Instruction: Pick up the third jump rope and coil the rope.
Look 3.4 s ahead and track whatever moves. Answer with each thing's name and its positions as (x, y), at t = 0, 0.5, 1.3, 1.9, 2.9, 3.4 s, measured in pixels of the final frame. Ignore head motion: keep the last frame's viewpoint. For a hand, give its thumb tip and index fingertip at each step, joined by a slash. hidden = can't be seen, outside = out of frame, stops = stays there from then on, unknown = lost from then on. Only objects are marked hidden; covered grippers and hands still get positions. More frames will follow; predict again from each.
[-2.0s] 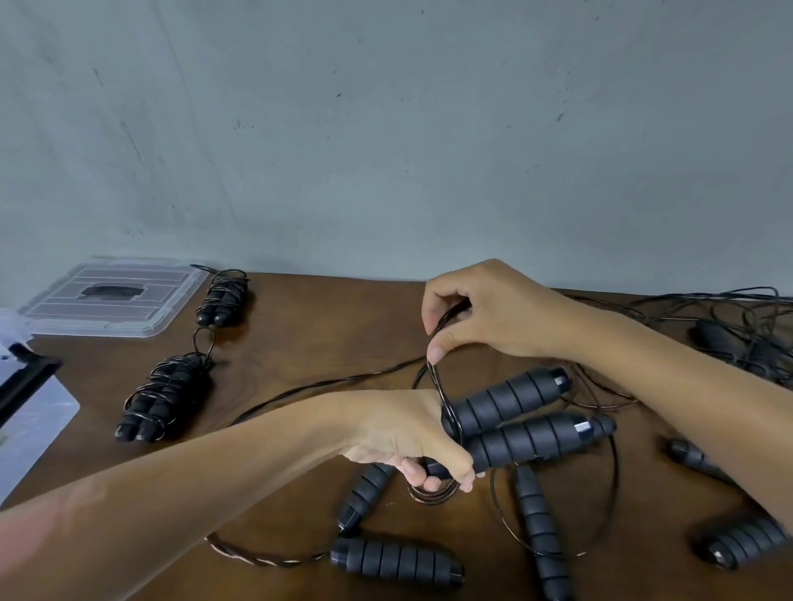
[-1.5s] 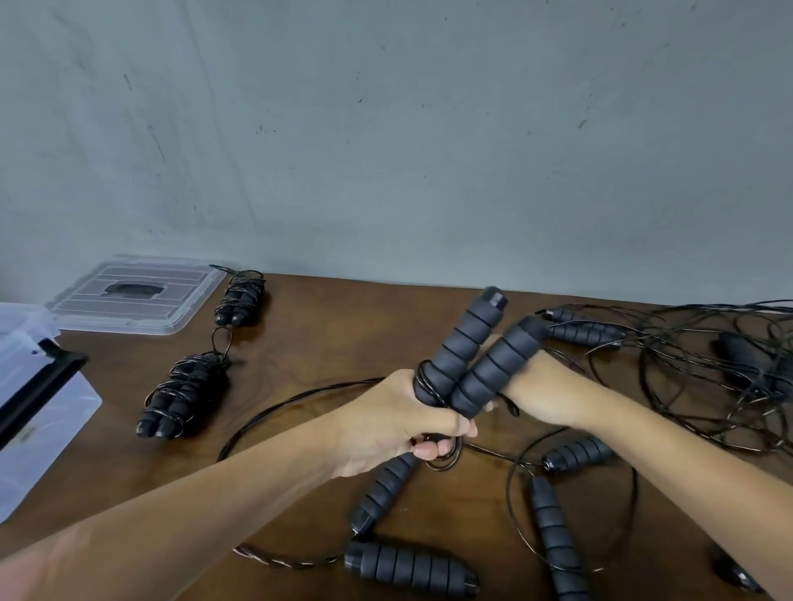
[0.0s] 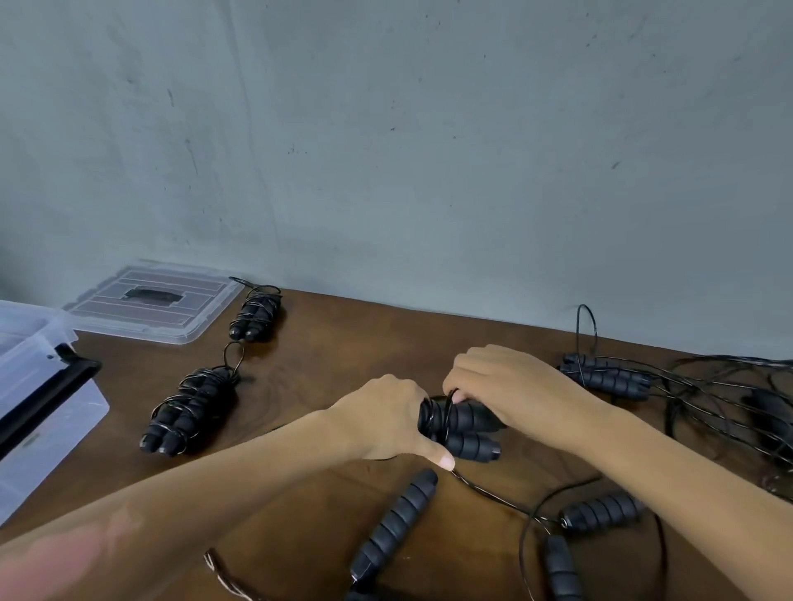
black jump rope with foam handles: (449, 424) (467, 393) (411, 360) (451, 374) (386, 315) (437, 351)
left hand: (455, 464)/(407, 431) (466, 417)/(461, 405) (429, 372)/(411, 379) (451, 406)/(423, 385) (397, 318)/(390, 325) (439, 379)/(421, 359)
right hand: (464, 391)/(457, 398) (495, 393)/(502, 420) (487, 376)/(468, 363) (455, 334)/(457, 331) (496, 344)/(495, 351) (495, 309)/(493, 326)

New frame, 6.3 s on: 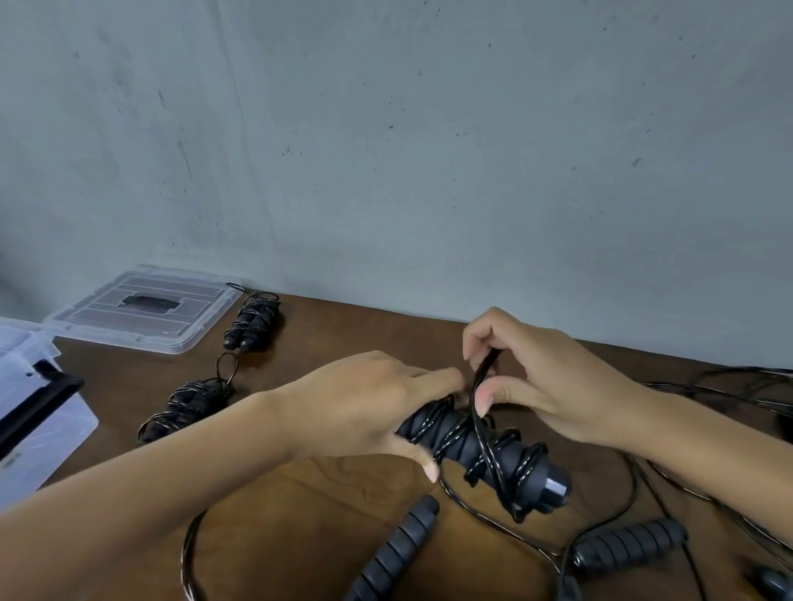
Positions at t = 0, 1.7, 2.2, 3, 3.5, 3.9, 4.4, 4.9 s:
black jump rope with foam handles: (471, 446) (450, 430) (487, 467) (485, 432) (429, 376) (423, 382) (433, 389) (423, 420)
left hand: (440, 468)/(449, 396) (456, 467)/(443, 440) unknown
right hand: (467, 406)/(466, 363) (526, 386)/(482, 402) (428, 403)/(419, 404) (412, 400)/(438, 399) (439, 423)/(445, 445) (398, 445)/(398, 454) (425, 429)/(417, 442) (432, 464)/(444, 499)

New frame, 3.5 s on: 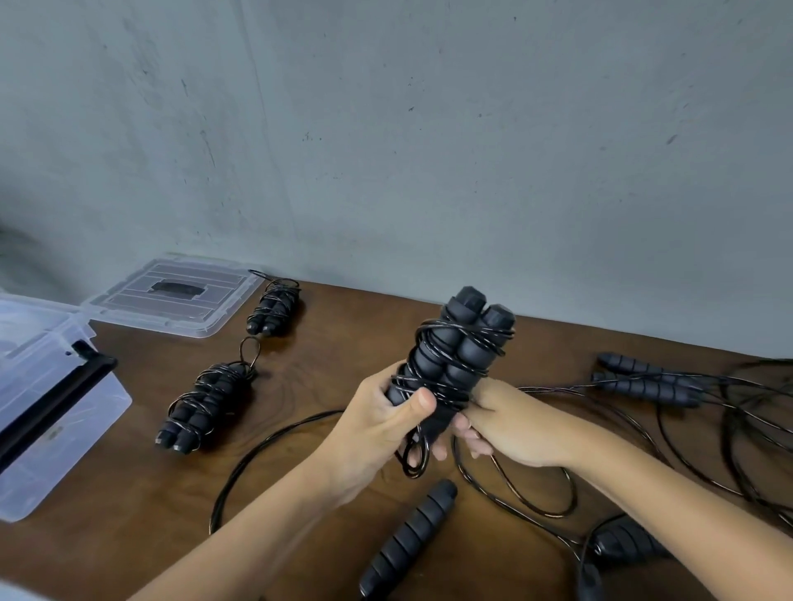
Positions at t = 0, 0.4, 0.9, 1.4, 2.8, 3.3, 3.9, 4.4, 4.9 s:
black jump rope with foam handles: (449, 359) (443, 366) (453, 372) (443, 402) (398, 497) (359, 444) (301, 437) (301, 416) (331, 354)
left hand: (447, 382)/(450, 389) (442, 375)/(449, 393) (443, 384)/(483, 400) (433, 422)/(435, 420) (376, 519)/(370, 475) (416, 440)/(409, 436) (324, 381)/(377, 409) (320, 363)/(357, 371) (350, 355)/(343, 357)
right hand: (458, 407)/(464, 429) (418, 426)/(417, 435) (445, 411)/(436, 424) (452, 445)/(464, 480) (404, 447)/(438, 490) (405, 405)/(403, 389) (341, 378)/(362, 423) (332, 382)/(323, 382) (416, 338)/(399, 378)

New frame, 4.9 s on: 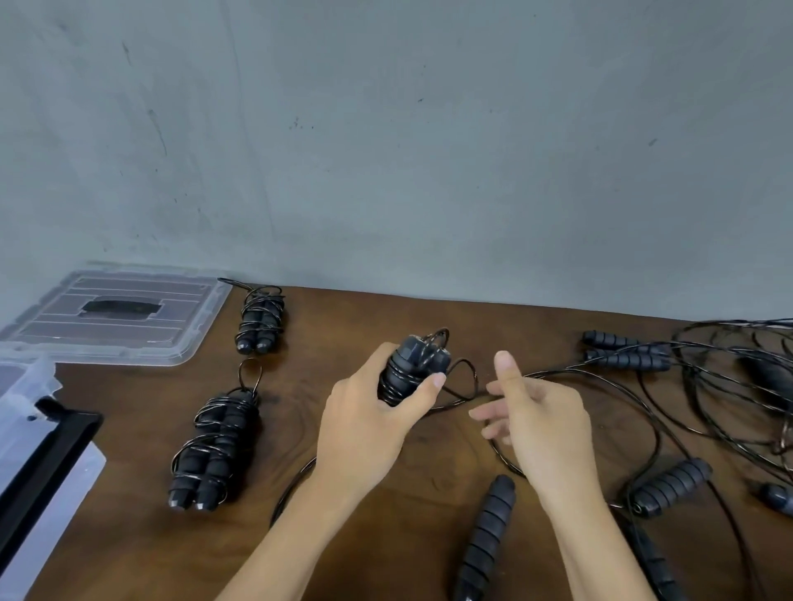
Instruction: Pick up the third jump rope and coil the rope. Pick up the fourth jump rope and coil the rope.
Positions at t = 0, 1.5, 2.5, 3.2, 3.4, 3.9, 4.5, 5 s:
black jump rope with foam handles: (409, 374) (439, 431) (410, 455) (335, 324) (330, 318) (323, 325) (325, 332) (325, 332)
black jump rope with foam handles: (484, 543) (484, 543) (484, 543) (484, 543) (484, 543) (484, 543) (484, 543) (517, 595)
left hand: (437, 374)/(418, 375) (458, 424)/(427, 342) (424, 385)/(432, 420) (344, 327)/(322, 307) (341, 324)/(319, 303) (376, 337)/(352, 310) (492, 518)/(468, 492) (509, 559)/(493, 541)
right hand: (506, 349)/(482, 389) (469, 392)/(462, 383) (446, 378)/(445, 370) (417, 351)/(417, 338) (438, 358)/(435, 345) (490, 390)/(483, 378) (545, 590)/(543, 556) outside

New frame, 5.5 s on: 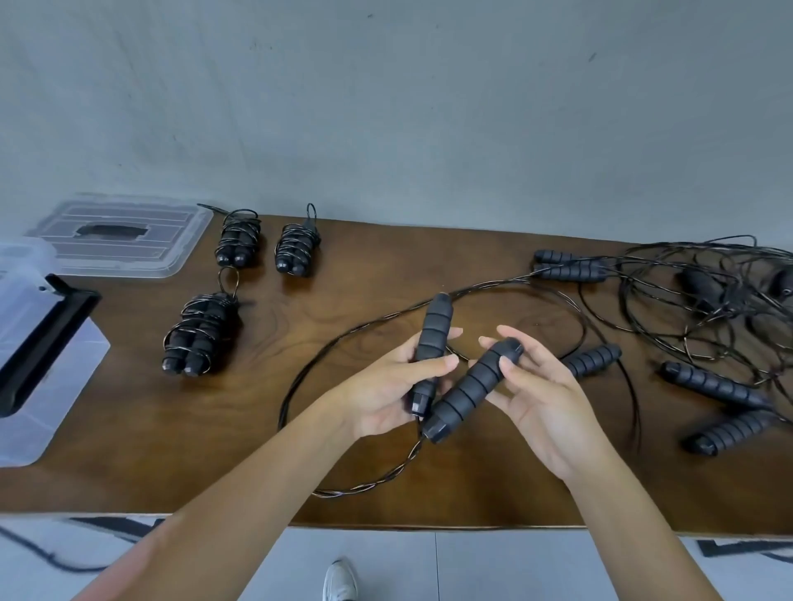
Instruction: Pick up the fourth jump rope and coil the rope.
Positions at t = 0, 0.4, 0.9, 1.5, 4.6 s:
black jump rope with foam handles: (451, 374) (453, 333) (433, 291) (423, 264) (408, 269)
left hand: (460, 362)/(466, 336) (458, 329)/(473, 295) (436, 278)/(450, 257) (430, 249)/(444, 268) (386, 304)/(387, 286)
right hand: (498, 366)/(494, 332) (489, 299)/(477, 272) (436, 230)/(439, 207) (398, 200)/(408, 170) (405, 280)/(411, 293)

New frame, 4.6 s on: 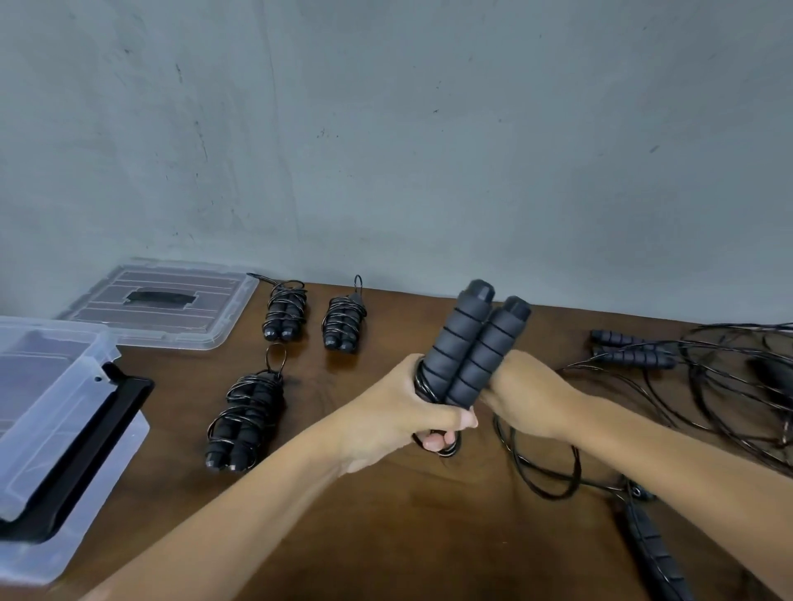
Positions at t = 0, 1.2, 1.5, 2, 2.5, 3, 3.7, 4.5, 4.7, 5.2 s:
black jump rope with foam handles: (468, 356) (435, 369) (460, 389) (459, 360) (392, 335) (441, 365) (444, 387) (406, 325) (419, 333) (464, 378)
left hand: (474, 422)/(466, 392) (458, 407)/(412, 391) (466, 409)/(425, 402) (457, 386)/(440, 386) (406, 338)/(403, 355) (454, 388)/(418, 394) (444, 422)/(414, 398) (419, 330)/(412, 356) (434, 344)/(414, 368) (473, 410)/(431, 399)
right hand: (476, 378)/(486, 395) (475, 371)/(495, 381) (463, 320)/(480, 328) (492, 357)/(489, 362) (472, 367)/(476, 380) (478, 360)/(493, 360) (470, 338)/(459, 351) (528, 353)/(512, 348) (532, 346)/(512, 335) (529, 344)/(528, 350)

